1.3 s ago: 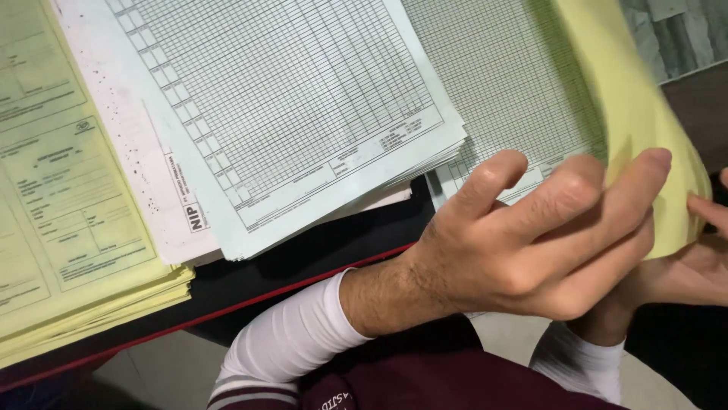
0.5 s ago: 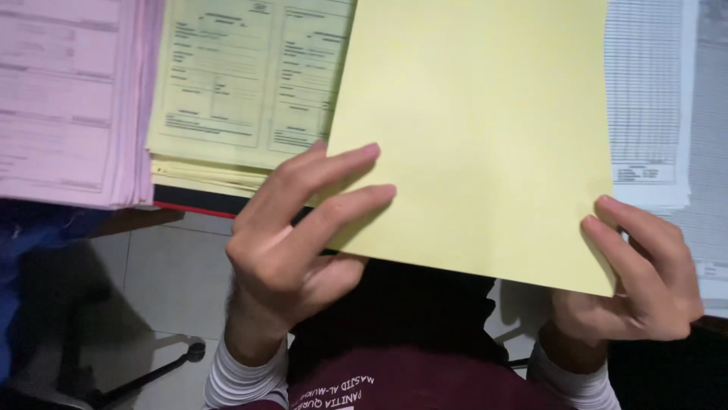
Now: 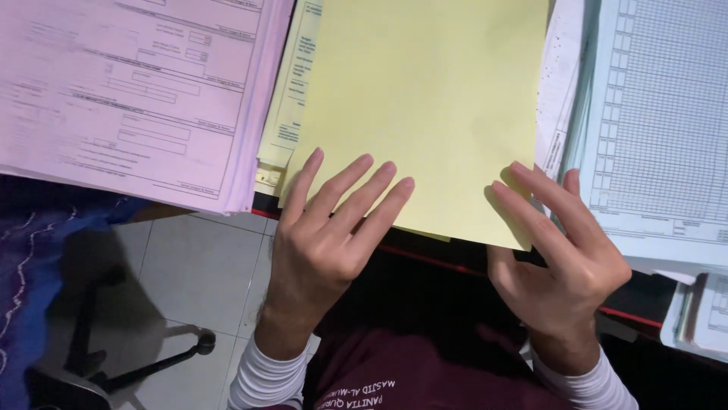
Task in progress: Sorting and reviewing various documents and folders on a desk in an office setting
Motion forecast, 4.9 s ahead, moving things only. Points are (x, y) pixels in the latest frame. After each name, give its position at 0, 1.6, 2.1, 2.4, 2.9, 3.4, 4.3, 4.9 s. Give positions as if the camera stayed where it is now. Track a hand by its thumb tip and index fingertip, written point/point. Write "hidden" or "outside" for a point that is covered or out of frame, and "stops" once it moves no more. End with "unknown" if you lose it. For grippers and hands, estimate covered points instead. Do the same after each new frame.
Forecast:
blank yellow sheet: (421, 102) (390, 83) stops
left hand: (385, 190)/(408, 184) (372, 187)/(367, 139) (412, 168)/(364, 79) (425, 188)/(364, 70) (404, 162)/(386, 76) (419, 155)/(424, 124) outside outside
right hand: (522, 232)/(500, 192) (388, 172)/(356, 63) unknown

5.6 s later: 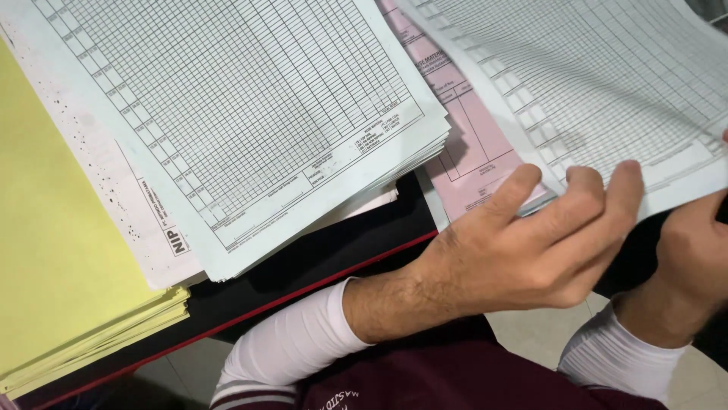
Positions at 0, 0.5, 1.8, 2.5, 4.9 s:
light blue grid sheet: (591, 80) (567, 148) (265, 69) (241, 73) (231, 85)
stack of light blue grid sheets: (245, 102) (245, 102) (245, 102) (224, 83) (231, 90)
left hand: (601, 209)/(609, 184) (523, 363)/(524, 290) (273, 247)/(174, 175) (12, 21)/outside (324, 216)/(246, 122)

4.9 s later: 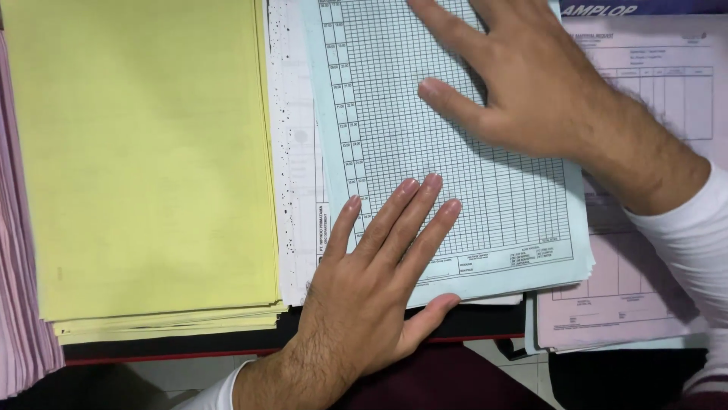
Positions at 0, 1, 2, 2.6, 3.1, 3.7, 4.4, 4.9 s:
pink material request form: (637, 216) (637, 216) (644, 222) (653, 227) (653, 225) (668, 232) (666, 234) (711, 257)
left hand: (461, 297)/(455, 200) (603, 354)/(662, 286) (628, 318)/(650, 271) (630, 308)/(685, 329) (635, 309)/(641, 325) (618, 326)/(634, 327) (561, 333)/(628, 333) outside
right hand: (427, 104)/(409, 2) (676, 301)/(698, 279) outside (722, 305)/outside outside (726, 355)/(708, 320) (701, 364)/(686, 330) outside

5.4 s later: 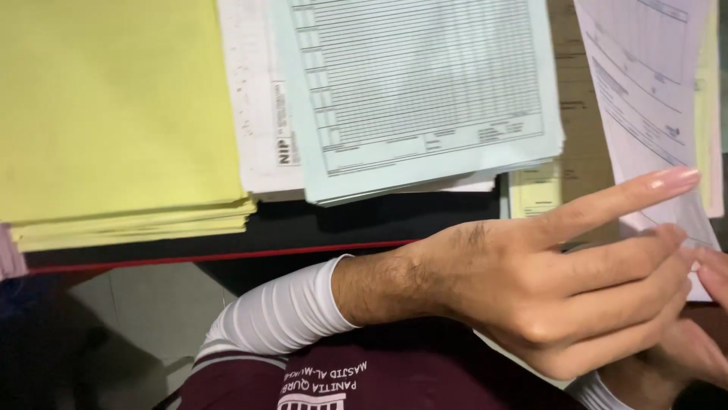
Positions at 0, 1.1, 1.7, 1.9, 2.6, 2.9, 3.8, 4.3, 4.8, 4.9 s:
pink material request form: (648, 102) (132, 154) (4, 168) (13, 172) (27, 169) outside stops
yellow printed form: (574, 114) (574, 114) (574, 114) (574, 114) (574, 114) (574, 114) (574, 114) (660, 145) (716, 160) (722, 150)
left hand: (678, 301)/(662, 273) outside outside outside outside outside (419, 229)/(433, 226) (437, 211)/(430, 202) (443, 210)/(439, 196) (455, 209)/(464, 185)
right hand: (686, 240)/(685, 254) (103, 289)/(105, 273) outside outside outside outside (564, 215)/(589, 184) (595, 222)/(605, 178) outside outside

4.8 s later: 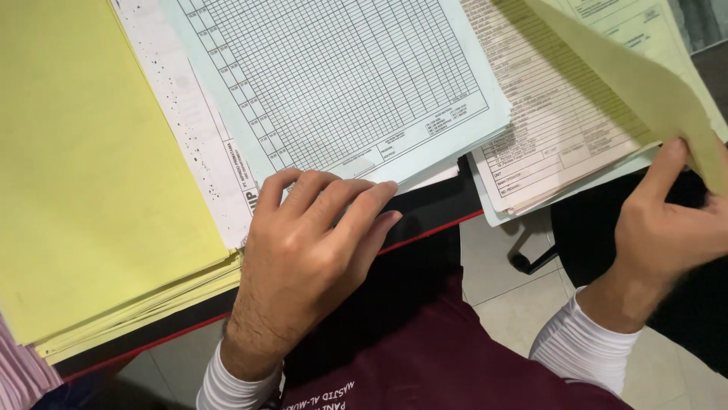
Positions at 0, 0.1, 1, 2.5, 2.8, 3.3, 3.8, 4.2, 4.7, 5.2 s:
yellow printed form: (637, 74) (634, 65) (218, 158) (75, 170) stops
left hand: (395, 201)/(386, 191) (404, 198)/(402, 173) (105, 342)/(159, 305) (159, 285)/(81, 253) (143, 279)/(96, 261) (135, 262)/(93, 266) (163, 244)/(14, 197) (108, 252)/(18, 199) (138, 232)/(73, 186) (285, 214)/(263, 160)
right hand: (687, 140)/(695, 131) (693, 145)/(691, 128) (396, 234)/(341, 217) (204, 289)/(102, 261) (164, 268)/(92, 236) (79, 212)/outside (120, 238)/outside (190, 304)/(69, 231) (223, 330)/(151, 243) (327, 194)/(311, 141)

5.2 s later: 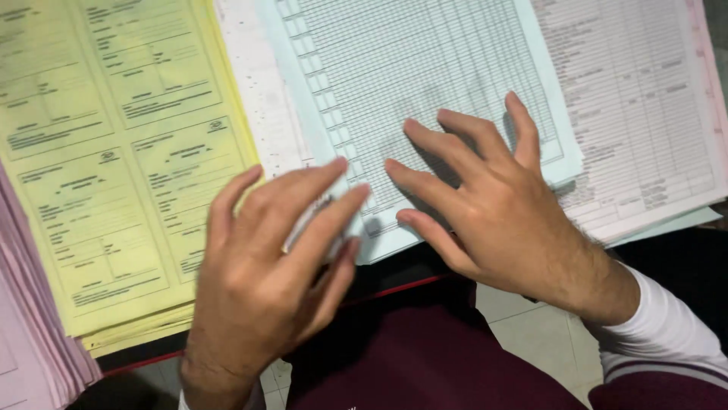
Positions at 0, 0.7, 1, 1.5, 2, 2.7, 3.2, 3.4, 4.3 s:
light blue grid sheet: (415, 85) (415, 85) (415, 85) (415, 85) (415, 85) (415, 85) (415, 85) (528, 33) hidden
stack of light blue grid sheets: (415, 91) (415, 91) (415, 91) (415, 91) (415, 91) (415, 91) (415, 91) (532, 45) (635, 42)
white checklist sheet: (631, 114) (631, 114) (642, 117) (691, 137) (673, 134) (364, 135) (335, 152) (337, 160) (350, 129)
left hand: (361, 238)/(357, 186) (420, 222)/(397, 214) (572, 234)/(580, 213) (681, 209)/outside outside (323, 255)/(300, 231) (276, 221)/(233, 207) (270, 235)/(243, 204) (309, 221)/(253, 148)
right hand: (399, 220)/(393, 167) (554, 229)/(579, 166) (647, 201)/(655, 157) outside (705, 220)/(669, 225) (520, 210)/(531, 177) (486, 180)/(509, 121) (494, 154)/(490, 127) outside

